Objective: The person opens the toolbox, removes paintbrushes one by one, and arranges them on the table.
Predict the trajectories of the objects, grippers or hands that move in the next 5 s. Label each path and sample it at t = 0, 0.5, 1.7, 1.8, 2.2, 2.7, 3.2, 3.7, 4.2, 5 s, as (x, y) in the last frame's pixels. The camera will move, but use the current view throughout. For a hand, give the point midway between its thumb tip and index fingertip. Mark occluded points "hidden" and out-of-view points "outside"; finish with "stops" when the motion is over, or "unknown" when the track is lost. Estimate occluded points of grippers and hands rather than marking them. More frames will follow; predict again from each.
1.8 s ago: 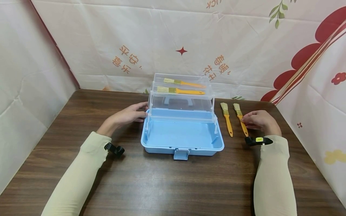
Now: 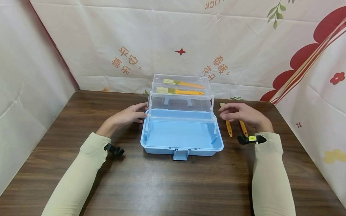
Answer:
left hand: (154, 109) (154, 109) (151, 105) (151, 105) (149, 98) (149, 86) (169, 79) (177, 82) (181, 87) (177, 91)
right hand: (227, 114) (221, 116) stops

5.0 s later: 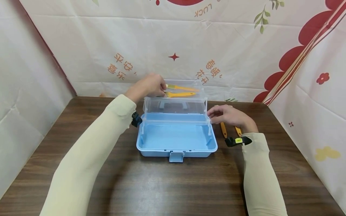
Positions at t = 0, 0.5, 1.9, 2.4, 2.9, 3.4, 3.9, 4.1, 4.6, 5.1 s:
wide yellow-handled paintbrush: (173, 95) (173, 93) (170, 86) (159, 91) (134, 96) (120, 99) (120, 112) (120, 115) (123, 121) (127, 123)
left hand: (171, 94) (169, 94) (167, 80) (154, 78) (135, 78) (124, 83) (126, 97) (127, 101) (132, 108) (135, 112)

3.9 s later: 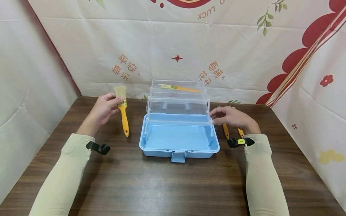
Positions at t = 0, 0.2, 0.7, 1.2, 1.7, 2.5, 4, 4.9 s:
wide yellow-handled paintbrush: (123, 112) (123, 115) (126, 120) (130, 123) (130, 123) (129, 125) stops
left hand: (130, 97) (131, 102) (135, 109) (138, 112) (138, 114) (136, 115) (133, 115) (132, 115)

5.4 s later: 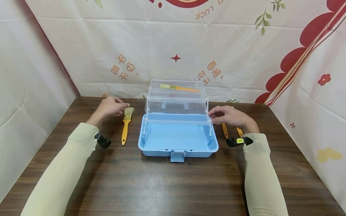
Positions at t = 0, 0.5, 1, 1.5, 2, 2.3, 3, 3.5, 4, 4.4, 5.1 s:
left hand: (131, 106) (139, 95) (145, 90) (152, 88) (159, 87) (164, 87) (171, 86) (175, 84) (177, 83) (178, 82) (175, 85)

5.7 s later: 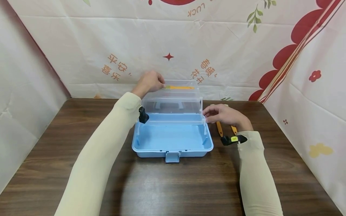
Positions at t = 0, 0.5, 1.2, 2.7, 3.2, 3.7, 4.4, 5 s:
narrow yellow-handled paintbrush: (174, 88) (174, 88) (174, 88) (170, 83) (164, 74) (147, 83) (114, 104) (104, 116)
left hand: (170, 85) (170, 86) (171, 86) (169, 81) (162, 73) (144, 80) (121, 91) (114, 103)
right hand: (209, 118) (209, 118) (209, 118) (209, 116) (209, 111) stops

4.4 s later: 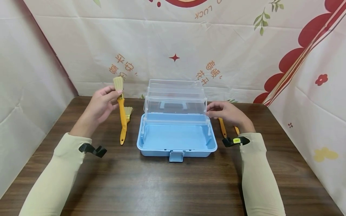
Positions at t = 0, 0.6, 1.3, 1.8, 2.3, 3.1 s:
narrow yellow-handled paintbrush: (121, 103) (111, 115) (104, 121) (109, 122) stops
left hand: (128, 90) (121, 102) (114, 110) (119, 112) stops

